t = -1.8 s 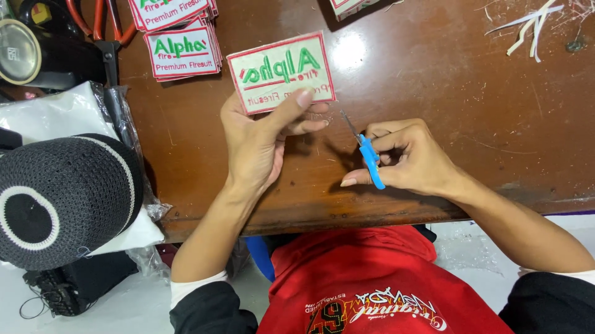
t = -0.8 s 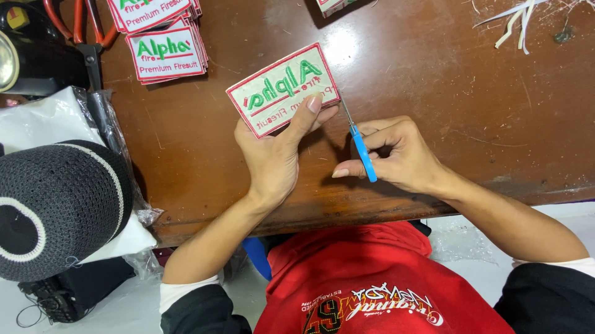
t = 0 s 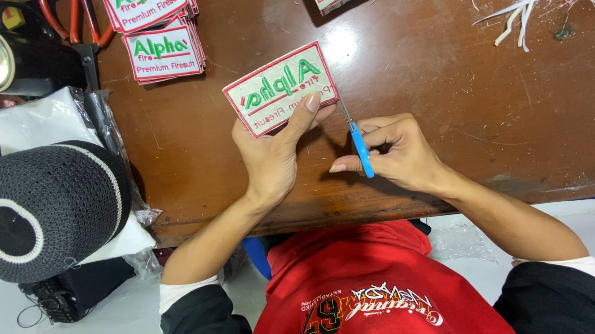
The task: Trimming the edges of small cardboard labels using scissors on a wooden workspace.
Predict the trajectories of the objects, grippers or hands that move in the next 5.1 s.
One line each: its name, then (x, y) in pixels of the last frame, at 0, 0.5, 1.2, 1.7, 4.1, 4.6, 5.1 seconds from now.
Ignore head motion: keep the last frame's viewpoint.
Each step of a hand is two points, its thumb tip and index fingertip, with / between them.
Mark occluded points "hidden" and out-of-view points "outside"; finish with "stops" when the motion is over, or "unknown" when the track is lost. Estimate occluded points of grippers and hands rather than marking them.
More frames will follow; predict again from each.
blue-handled scissors: (357, 137) (359, 136) (362, 130) (364, 129) (290, 128) (343, 113) (341, 108)
red-bordered Alpha label: (281, 88) (286, 91) (298, 97) (299, 97) (252, 94) (261, 84) (277, 89)
left hand: (313, 99)/(303, 82) (317, 101)/(311, 85) (329, 108)/(324, 94) (330, 107)/(325, 93) (247, 139)/(269, 130) (293, 94)/(284, 79) (307, 98)/(300, 84)
right hand: (334, 169)/(369, 171) (334, 168)/(358, 172) (338, 165)/(355, 165) (339, 162)/(356, 162) (301, 117)/(327, 125) (319, 150)/(341, 145) (318, 141)/(314, 128)

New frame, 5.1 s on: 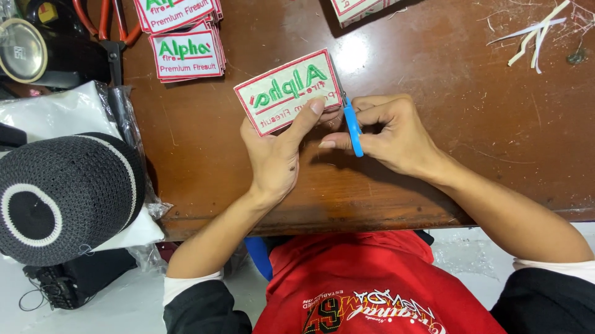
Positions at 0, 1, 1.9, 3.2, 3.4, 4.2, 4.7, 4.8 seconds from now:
blue-handled scissors: (350, 114) (422, 40) outside (457, 46) (455, 49) (448, 52) (438, 55) (431, 58)
red-bordered Alpha label: (288, 92) (304, 29) (394, 22) (388, 65) (384, 71) (392, 66) (405, 68) (403, 71)
left hand: (317, 102)/(311, 88) (335, 55)/(327, 44) (371, 22)/outside (386, 38)/(381, 24) (330, 4)/(335, 16) (410, 53)/(403, 11) (403, 47)/(407, 26) (403, 47)/(408, 31)
right hand: (325, 145)/(322, 132) (375, 58)/(376, 69) (467, 11)/(447, 29) (406, 57)/(419, 60) (405, 57)/(418, 60) (402, 64)/(412, 64) stops

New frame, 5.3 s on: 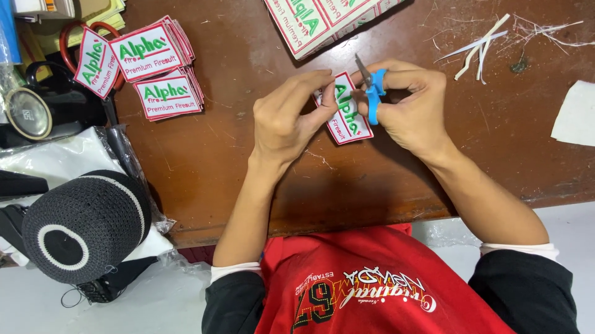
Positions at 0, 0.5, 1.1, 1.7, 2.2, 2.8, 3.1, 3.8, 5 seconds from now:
blue-handled scissors: (373, 89) (378, 83) (399, 101) (342, 113) (344, 110) (352, 115) (343, 109) (369, 113) (380, 78)
red-bordered Alpha label: (345, 109) (347, 102) (330, 75) (344, 74) (343, 76) (334, 64) (343, 71) (333, 62) (318, 71)
left hand: (330, 84)/(329, 81) (325, 87)/(327, 86) (292, 70)/(299, 67) (297, 70)/(308, 69) (302, 74)/(310, 68) (289, 65)/(298, 61) (301, 72)/(310, 66) (290, 64)/(299, 61) (300, 81)/(292, 70)
right hand: (354, 106)/(356, 93) (356, 92)/(361, 88) (361, 131)/(381, 131) (330, 142)/(347, 157) (333, 137)/(349, 155) (334, 147)/(353, 156) (330, 137)/(345, 154) (335, 124)/(352, 125) (352, 90)/(370, 85)

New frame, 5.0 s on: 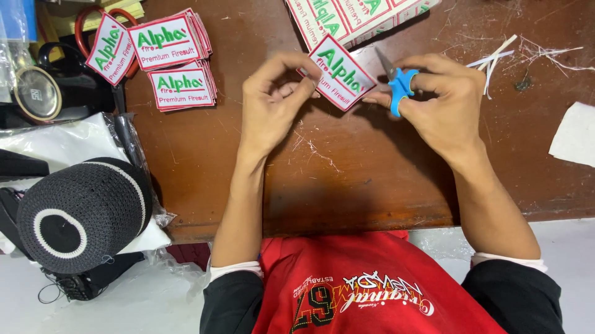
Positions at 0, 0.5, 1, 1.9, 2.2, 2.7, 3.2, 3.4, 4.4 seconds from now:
blue-handled scissors: (397, 83) (370, 104) (378, 109) (370, 81) (376, 92) (346, 123) (350, 109) stops
red-bordered Alpha label: (338, 72) (352, 89) (360, 98) (327, 68) (319, 59) (333, 58) (339, 57) (344, 57) (337, 51)
left hand: (321, 80)/(316, 68) (361, 99)/(358, 90) (369, 105)/(362, 100) (314, 79)/(306, 53) (303, 72)/(294, 41) (312, 74)/(303, 45) (312, 70)/(306, 47) (316, 73)/(315, 53) (310, 65)/(311, 57)
right hand: (369, 94)/(386, 90) (374, 104)/(387, 108) (384, 116)/(395, 108) (375, 101)/(377, 66) (368, 124)/(372, 83) (344, 153)/(337, 123) (359, 134)/(338, 120) (354, 136)/(337, 119) (351, 133)/(343, 121)

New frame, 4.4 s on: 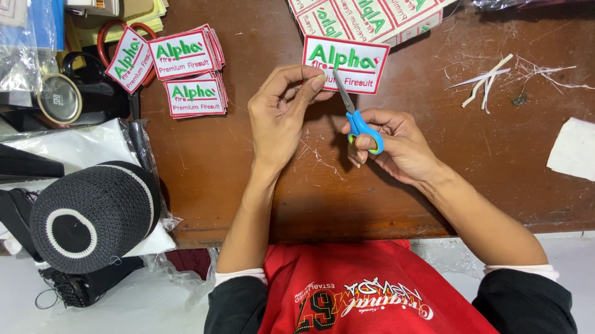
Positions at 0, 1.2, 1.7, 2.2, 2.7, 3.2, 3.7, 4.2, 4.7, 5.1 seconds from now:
blue-handled scissors: (355, 119) (346, 125) (347, 126) (346, 128) (346, 131) (451, 62) (445, 63) (456, 66) (364, 130) (363, 126)
red-bordered Alpha label: (345, 65) (358, 48) (356, 45) (352, 44) (339, 41) (376, 70) (382, 74) (361, 80) (353, 84) (352, 85)
left hand: (319, 77)/(320, 70) (323, 78)/(333, 76) (320, 80)/(332, 76) (319, 79)/(330, 78) (307, 75)/(317, 68) (342, 92)/(349, 89) (328, 140)/(327, 119) (335, 97)/(323, 76) (332, 89)/(329, 66) (333, 90)/(334, 71)
right hand: (356, 142)/(348, 131) (354, 140)/(340, 141) (352, 142)/(339, 139) (349, 146)/(340, 141) (344, 152)/(339, 140) (417, 80)/(438, 60) (411, 81)/(437, 60) (415, 81)/(445, 69) (363, 153)/(358, 145) (369, 142)/(359, 141)

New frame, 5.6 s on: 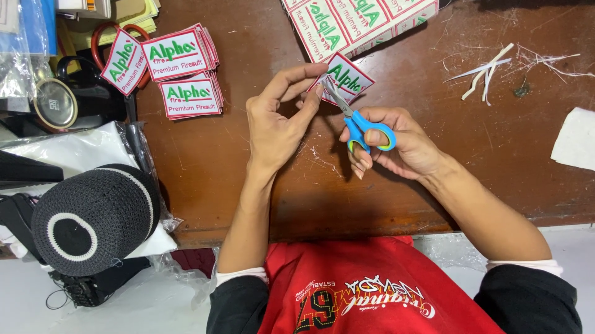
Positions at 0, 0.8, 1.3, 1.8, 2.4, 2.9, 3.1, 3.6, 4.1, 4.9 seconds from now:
blue-handled scissors: (355, 121) (352, 118) (349, 121) (345, 120) (352, 124) (354, 130) (398, 106) (407, 87) (391, 114) (443, 82)
red-bordered Alpha label: (340, 81) (345, 79) (333, 79) (339, 77) (367, 73) (352, 76) (352, 77) (372, 105) (368, 98) (365, 97)
left hand: (322, 87)/(324, 68) (319, 87)/(315, 63) (316, 86)/(320, 70) (319, 84)/(316, 63) (330, 87)/(324, 62) (321, 84)/(312, 62) (324, 85)/(318, 68) (358, 103)/(353, 94) (364, 105)/(359, 100) (344, 99)/(343, 95)
right hand: (365, 133)/(355, 139) (361, 137)/(337, 132) (359, 138)/(338, 137) (357, 136)/(330, 133) (364, 141)/(336, 136) (348, 160)/(342, 133) (370, 122)/(395, 91) (376, 101)/(411, 75) (379, 107)/(404, 97) (396, 97)/(444, 73)

